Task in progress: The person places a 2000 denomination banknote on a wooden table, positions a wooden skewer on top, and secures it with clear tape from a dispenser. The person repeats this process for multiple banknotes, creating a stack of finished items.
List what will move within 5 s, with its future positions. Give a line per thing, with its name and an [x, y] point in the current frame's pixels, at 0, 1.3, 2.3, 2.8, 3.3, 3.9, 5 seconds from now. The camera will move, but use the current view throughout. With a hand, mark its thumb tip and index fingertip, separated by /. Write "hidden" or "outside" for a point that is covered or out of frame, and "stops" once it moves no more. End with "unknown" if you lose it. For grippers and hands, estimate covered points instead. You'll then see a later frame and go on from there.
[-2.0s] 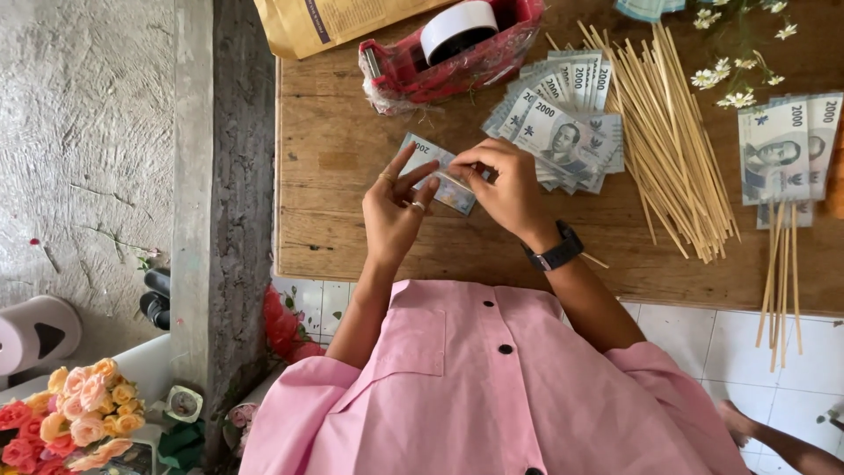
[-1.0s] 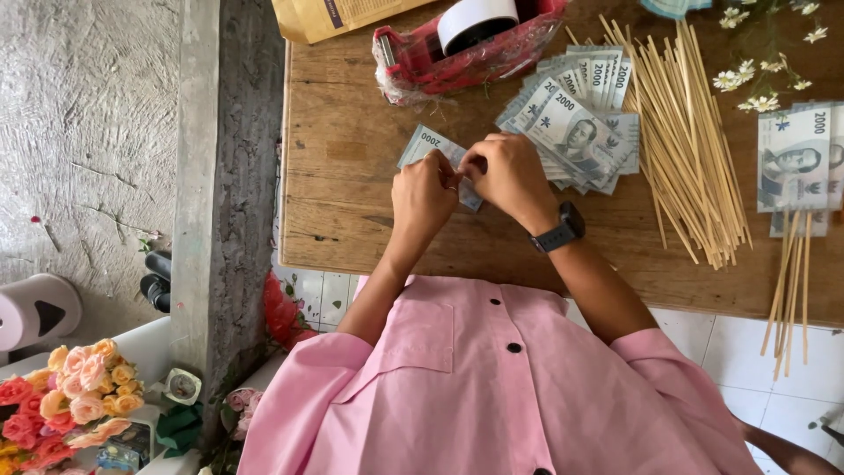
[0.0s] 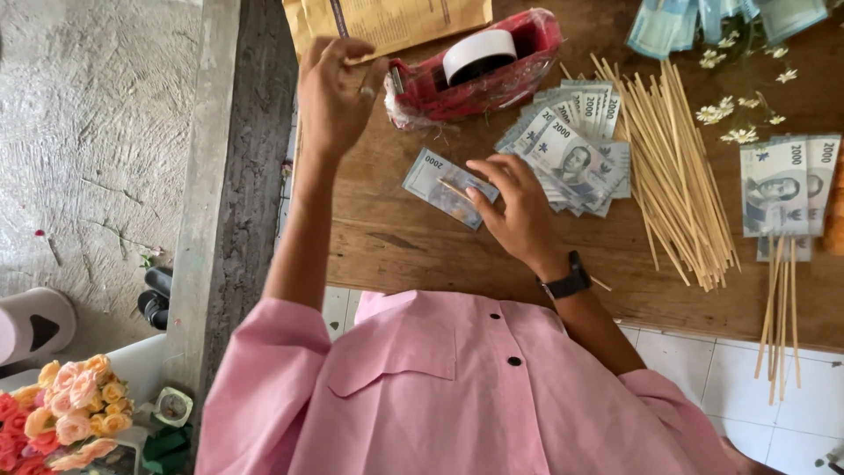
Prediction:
2000 banknote: [450, 189] [450, 189] [474, 203] [472, 194] [477, 199] [478, 199] [464, 188]
wooden skewer: [525, 235] [536, 224] [553, 247] [562, 242] [561, 242] [561, 243] [556, 237]
red tape dispenser: [475, 74] [493, 63] [518, 65] stops
left hand: [382, 63]/[370, 56] [383, 125]/[387, 117] [473, 199]/[471, 174] [453, 178]/[452, 150] [460, 186]/[464, 185] [465, 190]/[465, 183] [422, 166]/[432, 166]
right hand: [471, 188]/[471, 162] [548, 111]/[547, 31] [497, 217]/[493, 205] [487, 205]/[491, 196] stops

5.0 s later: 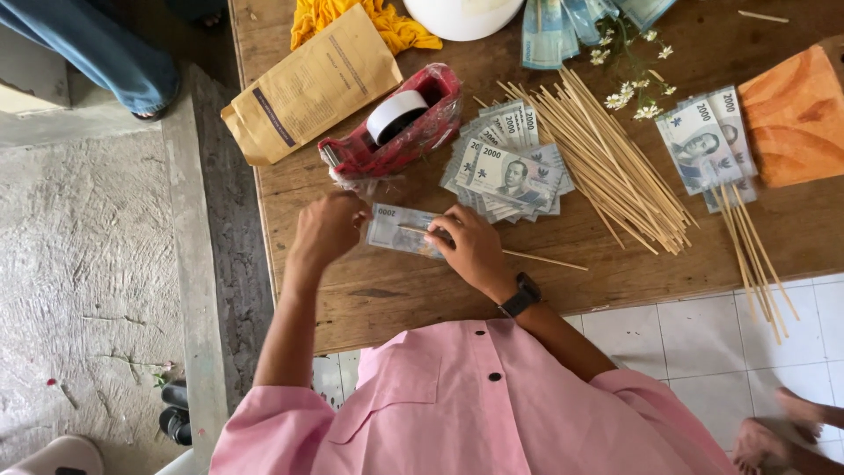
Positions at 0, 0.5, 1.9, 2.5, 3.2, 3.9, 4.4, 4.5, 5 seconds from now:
2000 banknote: [409, 231] [409, 231] [409, 231] [409, 231] [393, 231] [383, 225] [381, 225] stops
wooden skewer: [498, 249] [494, 244] [483, 237] [477, 231] [487, 237] [477, 234] [476, 232] [477, 232] [471, 224]
left hand: [361, 222]/[371, 219] [358, 121]/[354, 143] [401, 221]/[406, 194] [384, 231]/[392, 232] [408, 228]/[403, 207] [372, 212]/[367, 200] [360, 217]/[366, 212] [329, 213]/[339, 205] [331, 79]/[330, 120]
right hand: [431, 238]/[434, 230] [443, 246]/[430, 231] [470, 243]/[455, 237] [467, 249]/[454, 244] [415, 228]/[412, 222] [406, 226]/[408, 219] [404, 223]/[407, 217] [404, 224]/[407, 216] [398, 214]/[400, 208]

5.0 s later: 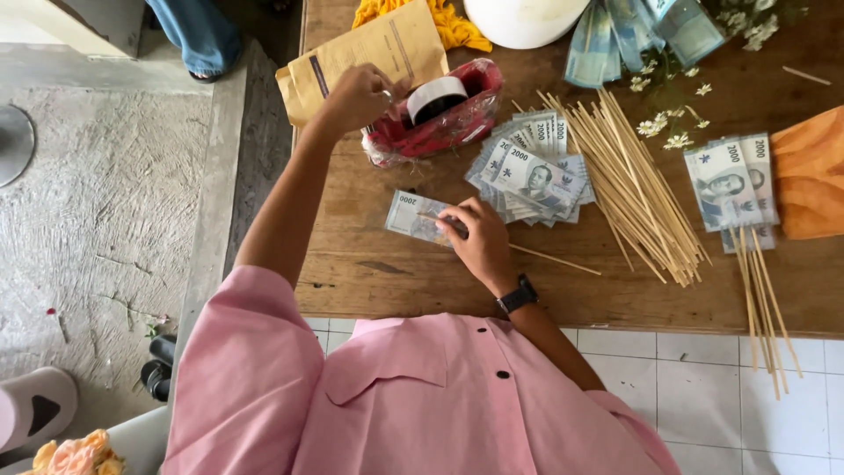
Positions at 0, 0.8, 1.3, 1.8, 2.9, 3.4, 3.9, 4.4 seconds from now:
2000 banknote: [421, 219] [421, 219] [421, 219] [427, 223] [427, 227] [406, 254] [454, 245] [711, 241]
wooden skewer: [509, 244] [512, 251] [510, 247] [517, 245] [513, 243] [494, 299] [520, 320] [736, 340]
left hand: [408, 84]/[397, 122] [311, 126]/[311, 125] [422, 229]/[417, 212] [447, 226]/[442, 207] [392, 214]/[402, 214] [436, 297]/[423, 247] [472, 272]/[453, 280] [481, 261]/[485, 254]
right hand: [440, 221]/[443, 216] [441, 228]/[444, 223] [473, 231]/[466, 214] [457, 221]/[453, 212] [467, 237]/[469, 231] [458, 287]/[450, 291] [491, 297]/[484, 295] [752, 361]/[744, 352]

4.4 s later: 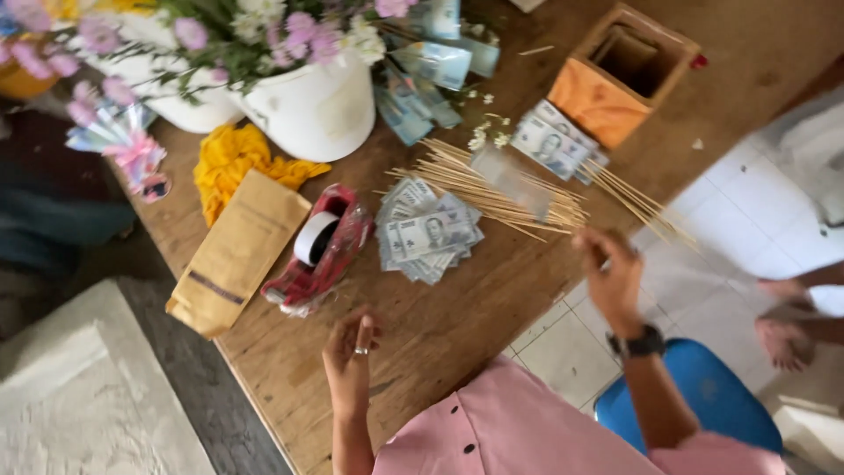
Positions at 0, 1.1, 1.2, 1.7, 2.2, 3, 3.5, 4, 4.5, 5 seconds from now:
2000 banknote: [509, 182] [551, 132] stops
wooden skewer: [575, 231] [617, 185] [617, 185] [617, 185] [617, 185] hidden hidden hidden hidden hidden
2000 banknote: [431, 232] [431, 232] [431, 232] [443, 227] [431, 264] [396, 307] [393, 303] [391, 303] [380, 307] [380, 307]
wooden skewer: hidden hidden hidden [381, 340] [399, 344] [448, 303] [458, 304] stops
left hand: [367, 321]/[369, 312] [395, 339]/[398, 330] [401, 333]/[404, 326] [377, 331]/[377, 325] [396, 337]/[412, 334] [386, 314]/[369, 297] [385, 310]/[373, 298] [386, 309]/[371, 298] [287, 254]/[296, 271] [277, 307]/[279, 304]
right hand: [583, 240]/[576, 238] [537, 174]/[534, 174] [538, 190]/[534, 187] [441, 257]/[431, 231] [431, 257]/[428, 247] [460, 310]/[449, 302] [430, 307]/[424, 300] [413, 304]/[409, 302] stops

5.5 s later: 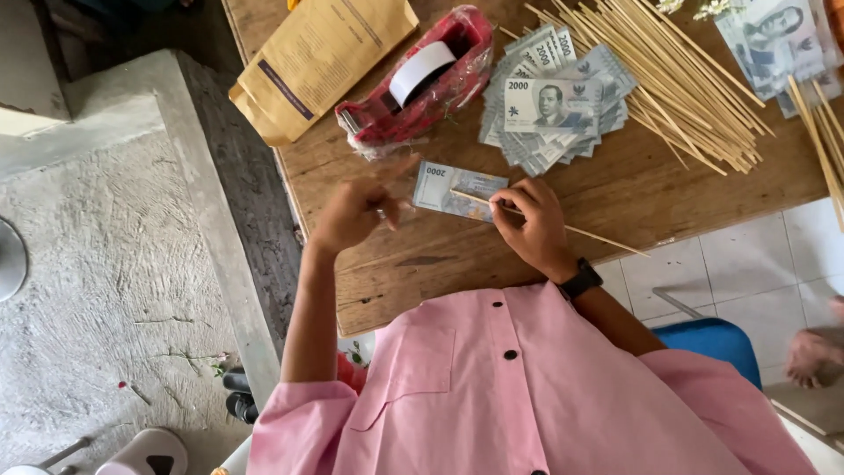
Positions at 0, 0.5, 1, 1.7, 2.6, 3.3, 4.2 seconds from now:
2000 banknote: [459, 191] [459, 191] [463, 201] [465, 202] [457, 198] [440, 202] [440, 202]
wooden skewer: [549, 222] [555, 219] [555, 208] [557, 208] [550, 204] [546, 210] [540, 203]
left hand: [379, 213]/[403, 210] [447, 189]/[439, 176] [427, 210]/[445, 193] [454, 206]/[448, 202] [419, 196]/[418, 197] [358, 94]/[361, 105] [305, 133]/[306, 123]
right hand: [493, 205]/[492, 201] [494, 201]/[492, 199] [492, 205]/[492, 203] [488, 204]/[489, 203] [483, 200]/[484, 201] [483, 204]/[481, 204] [474, 199]/[474, 201]

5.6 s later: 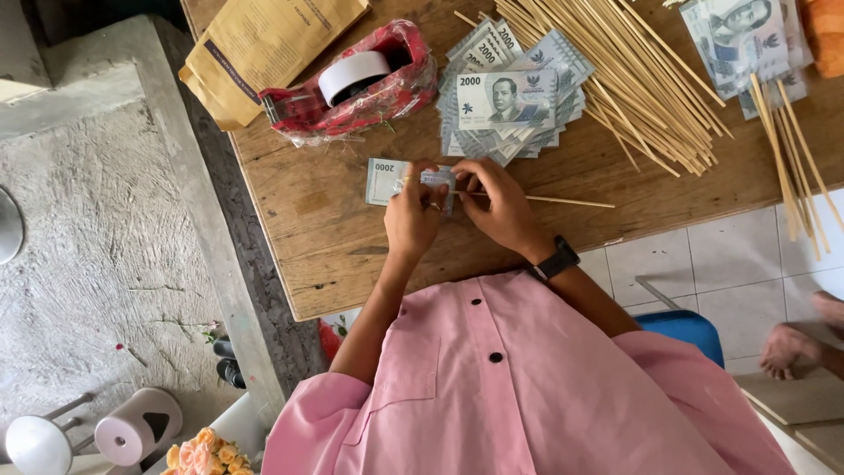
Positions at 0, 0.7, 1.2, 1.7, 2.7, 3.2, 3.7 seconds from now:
red tape dispenser: [351, 90] [351, 90] [351, 90] [332, 92] [350, 95] stops
left hand: [446, 189]/[437, 172] [440, 197]/[426, 190] [285, 82]/[285, 76] [299, 113]/[298, 126] [272, 150]/[274, 133] [385, 192]/[390, 171] [400, 177]/[396, 176]

